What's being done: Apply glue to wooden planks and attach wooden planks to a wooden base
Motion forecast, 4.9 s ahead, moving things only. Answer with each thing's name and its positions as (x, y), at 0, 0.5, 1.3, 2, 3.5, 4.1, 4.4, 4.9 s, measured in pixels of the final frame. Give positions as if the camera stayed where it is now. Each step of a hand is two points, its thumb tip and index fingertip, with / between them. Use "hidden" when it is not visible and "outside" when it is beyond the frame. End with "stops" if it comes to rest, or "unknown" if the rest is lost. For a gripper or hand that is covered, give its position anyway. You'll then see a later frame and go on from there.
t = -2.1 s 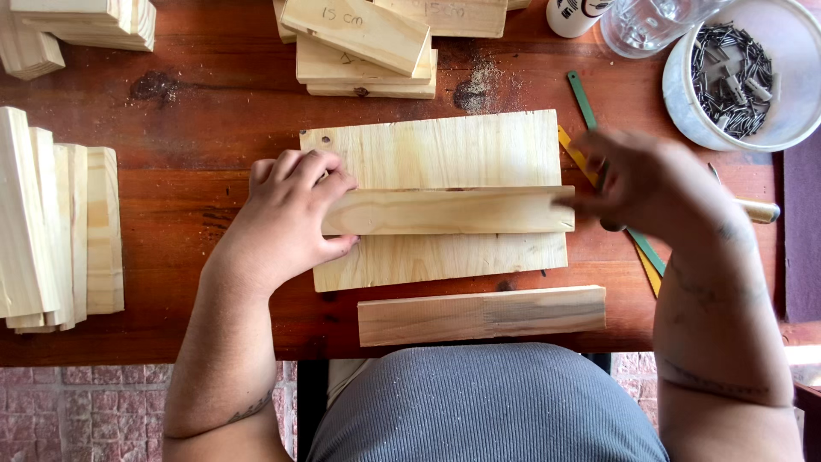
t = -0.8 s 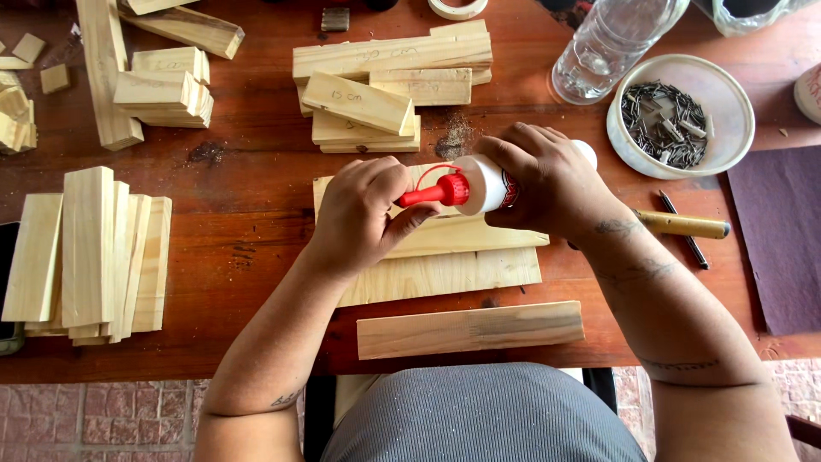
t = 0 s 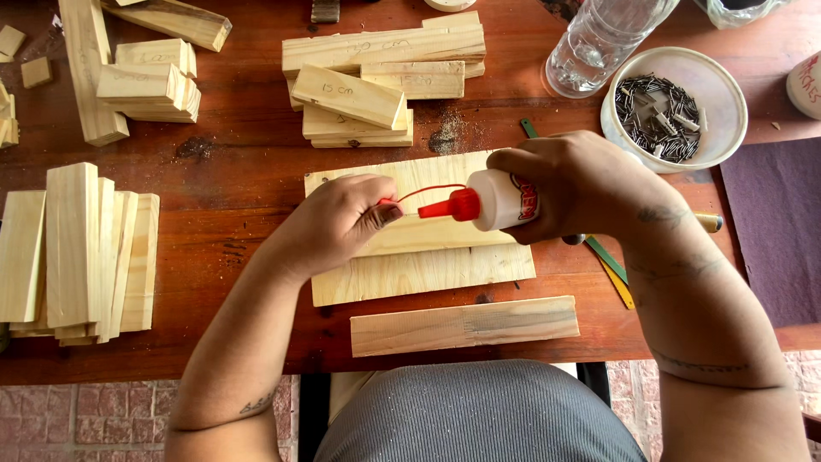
white glue bottle with red nozzle: (516, 198) (497, 157) (503, 137) (642, 109) (420, 125) (423, 125) (427, 123) (432, 122)
long pale wooden plank: (430, 236) (430, 236) (430, 236) (445, 221) (438, 202) stops
left hand: (400, 197)/(386, 224) (471, 239)/(453, 142) (503, 190)/(457, 118) (358, 254)/(357, 227) (374, 233)/(356, 219) (373, 234)/(346, 239) (373, 234)/(343, 238) (373, 236)/(355, 230)
right hand: (510, 226)/(494, 169) (471, 196)/(472, 129) (551, 113)/(491, 113) (691, 93)/(666, 78) (384, 136)/(435, 89) (395, 124)/(442, 78) (402, 122)/(448, 80) (411, 119)/(457, 76)

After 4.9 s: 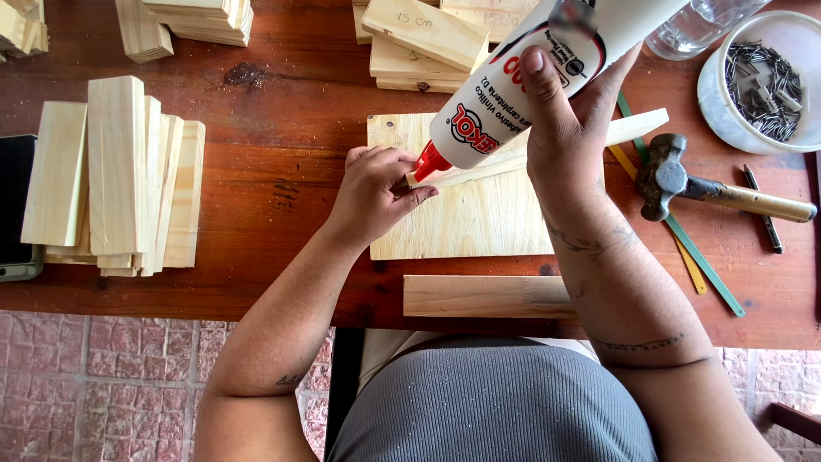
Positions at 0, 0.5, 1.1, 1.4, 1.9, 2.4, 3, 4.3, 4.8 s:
white glue bottle with red nozzle: (549, 64) (559, 62) (585, 61) (596, 61) (639, 63) (676, 58) (638, 53) (598, 18) (574, 64)
long pale wooden plank: (520, 158) (527, 154) (539, 153) (541, 152) (543, 153) (543, 150) (521, 156) (546, 148) (548, 157)
left hand: (436, 194)/(416, 187) (437, 194)/(421, 174) (436, 192)/(423, 174) (436, 193)/(423, 174) (437, 193)/(423, 176) (435, 191)/(426, 174) (423, 188)/(415, 169) (436, 192)/(435, 171) (441, 202)/(435, 184)
right hand: (534, 55)/(597, 7) (546, 54)/(604, 18) (580, 47)/(647, 7) (595, 44)/outside (659, 38)/(743, 1) (743, 24)/(714, 11) (680, 23)/(627, 27) (572, 6)/outside (465, 249)/(440, 204)

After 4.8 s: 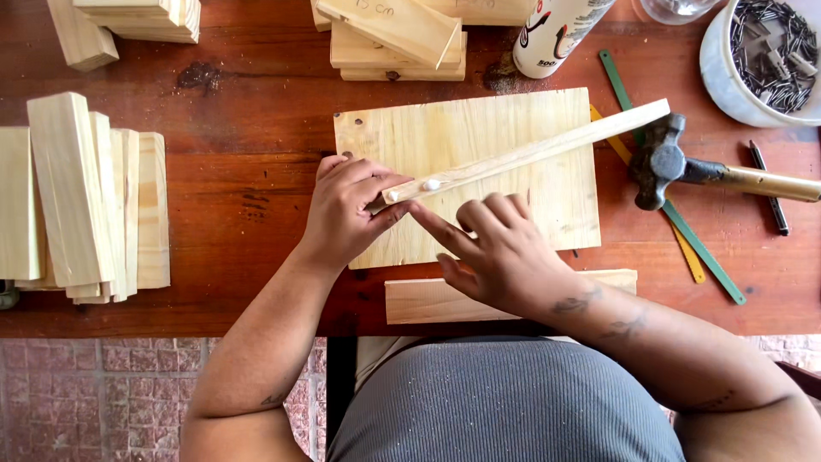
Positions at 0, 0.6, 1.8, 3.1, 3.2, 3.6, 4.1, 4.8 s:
right hand: (443, 254)/(411, 212) (441, 249)/(406, 191) (478, 234)/(450, 167) (439, 254)/(417, 178) (453, 248)/(433, 169) (531, 220)/(517, 139) (481, 242)/(449, 170) (575, 205)/(560, 127)

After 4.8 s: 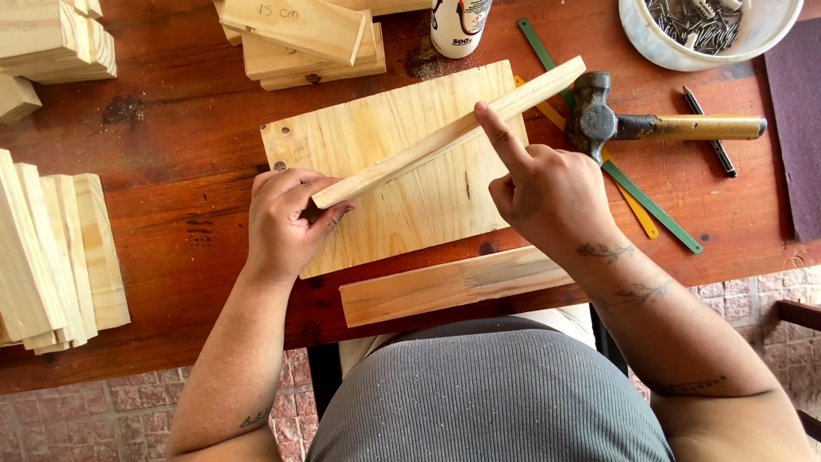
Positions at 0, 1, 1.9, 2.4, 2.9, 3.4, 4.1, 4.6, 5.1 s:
white glue bottle with red nozzle: (459, 22) outside (568, 36) (565, 53) (565, 59) (608, 56) (666, 36) outside hidden
long pale wooden plank: (449, 135) (433, 143) stops
left hand: (350, 199)/(339, 183) (329, 197)/(317, 180) stops
right hand: (512, 180)/(477, 104) outside (563, 33)/(524, 19) (597, 55)/(565, 31) (626, 36)/(594, 19) (655, 59)/(621, 14) (622, 103)/(664, 15) outside unknown

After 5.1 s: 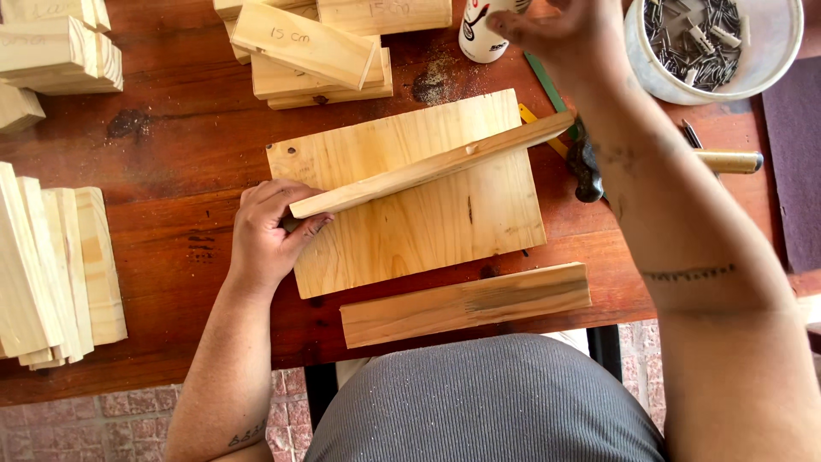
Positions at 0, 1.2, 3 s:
white glue bottle with red nozzle: hidden (492, 27) (641, 36)

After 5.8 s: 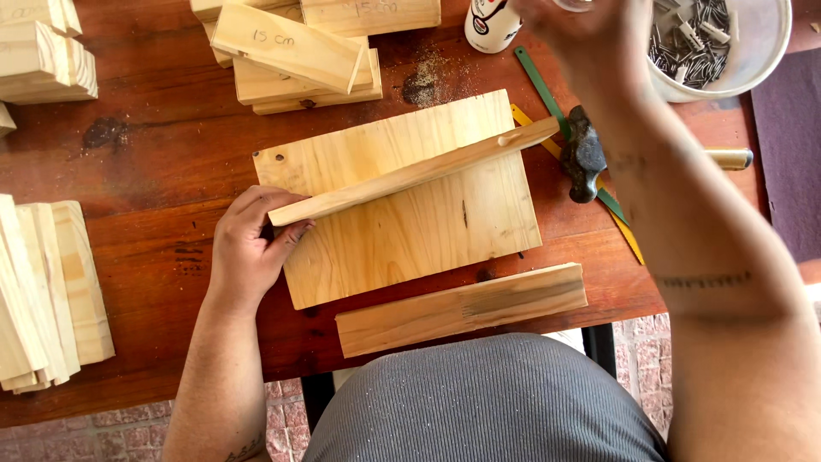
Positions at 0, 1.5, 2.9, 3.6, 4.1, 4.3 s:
long pale wooden plank: (416, 173) (412, 172) (413, 174) (388, 151) (380, 148) (361, 108)
left hand: (313, 221)/(305, 201) (311, 213)/(304, 197) (288, 213)/(288, 190) (238, 196)/(218, 183) (231, 179)/(215, 133) (192, 131)/(171, 110)

